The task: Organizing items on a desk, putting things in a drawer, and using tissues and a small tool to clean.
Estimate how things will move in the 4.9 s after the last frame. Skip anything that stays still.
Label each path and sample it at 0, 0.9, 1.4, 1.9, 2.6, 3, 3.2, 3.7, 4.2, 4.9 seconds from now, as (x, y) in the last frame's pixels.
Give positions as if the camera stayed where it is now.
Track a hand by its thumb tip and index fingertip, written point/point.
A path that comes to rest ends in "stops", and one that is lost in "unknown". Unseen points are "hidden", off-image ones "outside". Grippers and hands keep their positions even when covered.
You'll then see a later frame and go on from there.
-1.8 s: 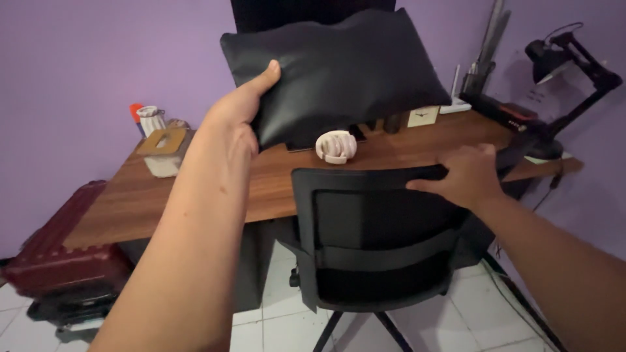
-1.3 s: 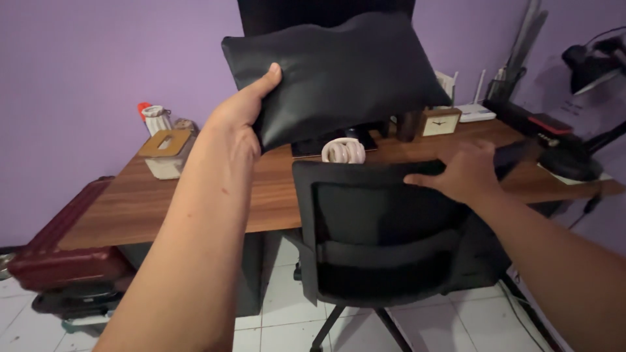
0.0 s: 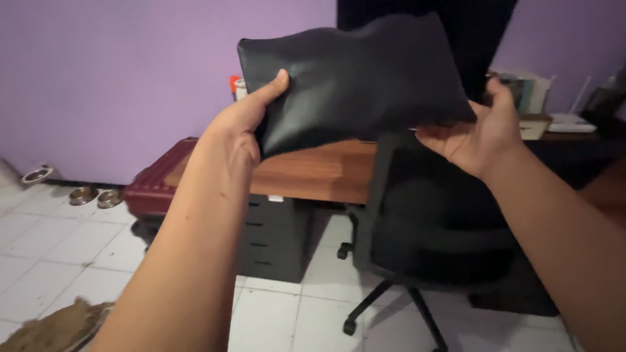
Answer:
black leather cushion: (354, 86) (233, 215) (252, 162) (246, 154) (261, 158) (257, 157) (248, 154) (233, 144) (230, 187) (208, 215)
black drawer with white sticker: (262, 202) (262, 202) (262, 202) (229, 189) (251, 189) (232, 204) (223, 212) (196, 214) (180, 242) (169, 223)
left hand: (285, 72)/(291, 91) (188, 190)/(216, 213) (221, 190)/(236, 196) (234, 173)/(245, 177) (244, 187)/(251, 186) (226, 212)/(235, 215) (232, 228)/(235, 231) (200, 219)/(208, 210) (185, 245)/(194, 243) (193, 229)/(201, 228)
right hand: (491, 84)/(439, 101) (287, 215)/(293, 225) (276, 170)/(285, 171) (266, 168)/(274, 167) (270, 171)/(277, 168) (265, 167)/(275, 165) (256, 164)/(270, 163) (242, 152)/(258, 154) (252, 192)/(263, 202) (227, 225)/(240, 233)

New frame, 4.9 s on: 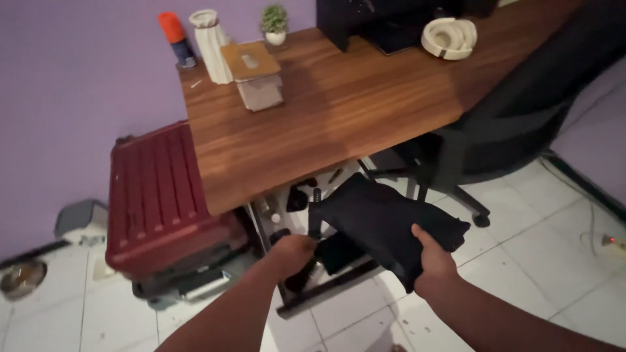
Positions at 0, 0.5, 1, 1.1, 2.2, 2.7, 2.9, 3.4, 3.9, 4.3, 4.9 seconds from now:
black leather cushion: (386, 225) (351, 193) (347, 189) (345, 188) (339, 197) (338, 203) (338, 203) (335, 196) (325, 201) stops
flat black pouch: (337, 252) (337, 252) (337, 252) (337, 252) (337, 252) (337, 252) (337, 252) (337, 252) (348, 228) (337, 231) (327, 205)
black wristwatch: (315, 215) (307, 197) (309, 208) (307, 209) (295, 220) (293, 223) (302, 225) (288, 230) stops
left hand: (311, 254)/(313, 248) (321, 210)/(316, 207) (323, 217)/(320, 218) (322, 220)/(321, 222) (294, 200)/(289, 203) (287, 207)/(289, 218) (294, 227)/(295, 215) (345, 241)/(365, 204) (346, 260)/(345, 235) (328, 247)/(331, 235) (328, 206)/(323, 201)
right hand: (415, 225)/(413, 226) (375, 196)/(377, 205) (360, 179)/(349, 183) (361, 178)/(353, 185) (345, 245)/(343, 212) (301, 237)/(305, 226) (306, 248)/(309, 241) (388, 242)/(395, 228) (373, 235)/(374, 225) (384, 226)/(372, 218) (385, 248)/(372, 241)

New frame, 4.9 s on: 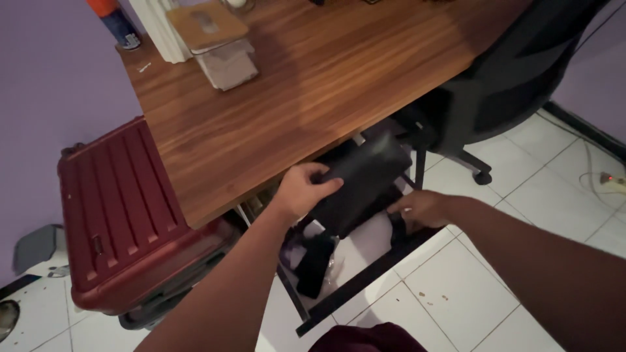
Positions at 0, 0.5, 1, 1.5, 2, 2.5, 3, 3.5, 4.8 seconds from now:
black drawer with white sticker: (372, 272) (372, 272) (372, 272) (372, 272) (372, 272) (357, 254) (306, 187) (297, 165) (301, 164)
flat black pouch: (362, 184) (401, 193) (424, 228) (401, 245) (391, 288) (391, 288) hidden hidden hidden
left hand: (339, 181)/(330, 175) (366, 195)/(356, 173) (375, 236)/(376, 219) (358, 245)/(372, 225) (299, 257)/(281, 235) (271, 276)/(281, 271) (302, 203)/(262, 205) (294, 186)/(280, 160) (293, 82)/(258, 36)
right hand: (407, 219)/(389, 213) (407, 224)/(402, 223) (428, 185)/(424, 181) (413, 214)/(411, 202) (450, 214)/(462, 197) (410, 206)/(399, 207) (333, 199)/(333, 159) (308, 177)/(314, 138) (394, 66)/(399, 17)

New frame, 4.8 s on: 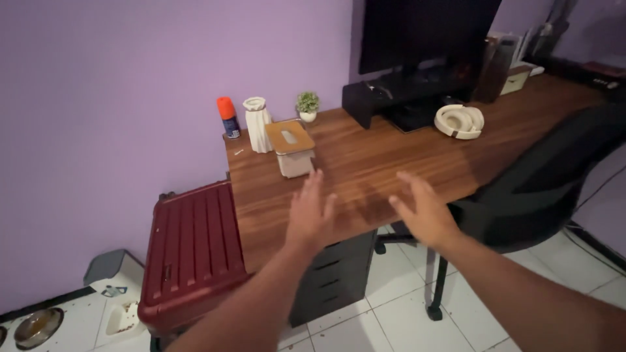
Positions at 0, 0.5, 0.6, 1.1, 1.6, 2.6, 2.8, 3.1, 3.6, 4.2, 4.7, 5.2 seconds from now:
clear tissue box: (294, 159) (294, 159) (294, 159) (295, 160) (294, 166) (378, 156) (378, 154) (373, 140) (367, 111) stops
slotted wooden lid: (290, 137) (290, 137) (290, 137) (291, 145) (293, 156) (391, 168) (394, 173) (392, 172) (396, 166) (398, 175) (396, 168) (395, 171)
left hand: (334, 199)/(320, 172) (300, 158)/(291, 141) (289, 141)/(280, 126) (270, 123)/(262, 119) (272, 143)/(272, 149) (367, 144)/(369, 149) (371, 150)/(369, 152) (367, 147)/(364, 147) (368, 144)/(366, 142) (371, 156)/(365, 150) stops
right hand: (392, 202)/(400, 175) (366, 157)/(371, 132) (351, 145)/(356, 123) (307, 123)/(311, 107) (303, 129)/(307, 137) (409, 156)/(407, 158) (409, 157)/(410, 156) (402, 151)/(409, 148) (402, 141)/(409, 137) (403, 155)/(414, 150) (405, 140)/(412, 135) (405, 146)/(410, 141)

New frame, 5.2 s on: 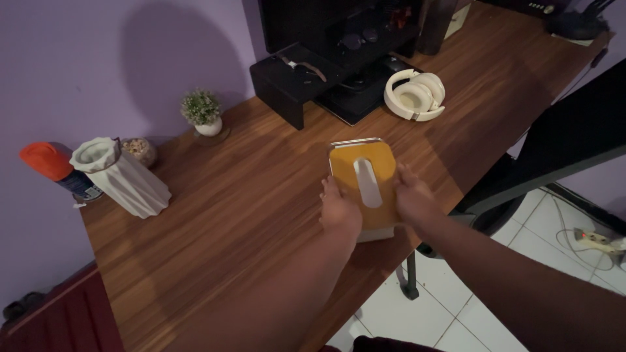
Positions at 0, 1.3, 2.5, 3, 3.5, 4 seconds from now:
slotted wooden lid: (367, 184) (299, 148) (288, 151) (315, 151) (365, 165) (371, 163)
white tissue sheet: hidden (359, 172) (354, 170) (364, 169) (362, 166) (368, 158)
left hand: (343, 193)/(328, 176) (268, 172)/(268, 157) (254, 175)/(255, 161) (280, 170)/(282, 156) (328, 167)/(327, 155) (371, 168)/(356, 168)
right hand: (398, 180)/(398, 162) (345, 188)/(354, 188) (341, 185)/(348, 186) (361, 178)/(366, 169) (391, 144)/(379, 160) (390, 155)/(385, 165)

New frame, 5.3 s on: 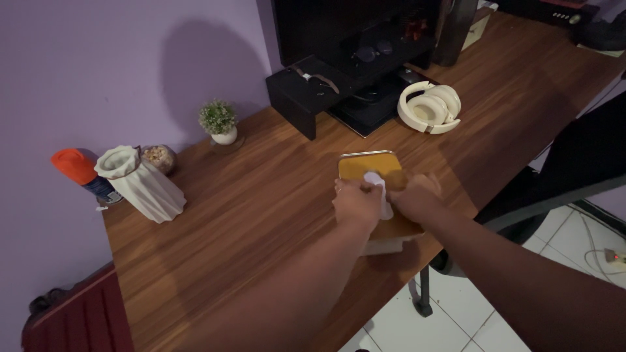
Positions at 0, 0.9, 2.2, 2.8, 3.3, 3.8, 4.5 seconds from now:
clear tissue box: (381, 235) (381, 235) (381, 235) (381, 235) (381, 235) (381, 235) (369, 223)
slotted wooden lid: (378, 194) (373, 189) (372, 192) (380, 193) (377, 190) (378, 198) (366, 186)
white tissue sheet: (378, 191) (371, 190) (372, 186) (420, 149) (433, 160) (340, 149) (290, 152)
left hand: (379, 186)/(370, 187) (361, 185)/(356, 182) (359, 214)/(344, 184) (376, 218)/(343, 186) (375, 215)/(343, 185) (327, 140)/(337, 141) (285, 147)/(294, 144)
right hand: (383, 193)/(402, 181) (400, 183)/(408, 187) (369, 182)/(379, 175) (458, 113)/(465, 95) (428, 143)/(413, 136) (391, 124)/(381, 115) (337, 181)/(338, 182)

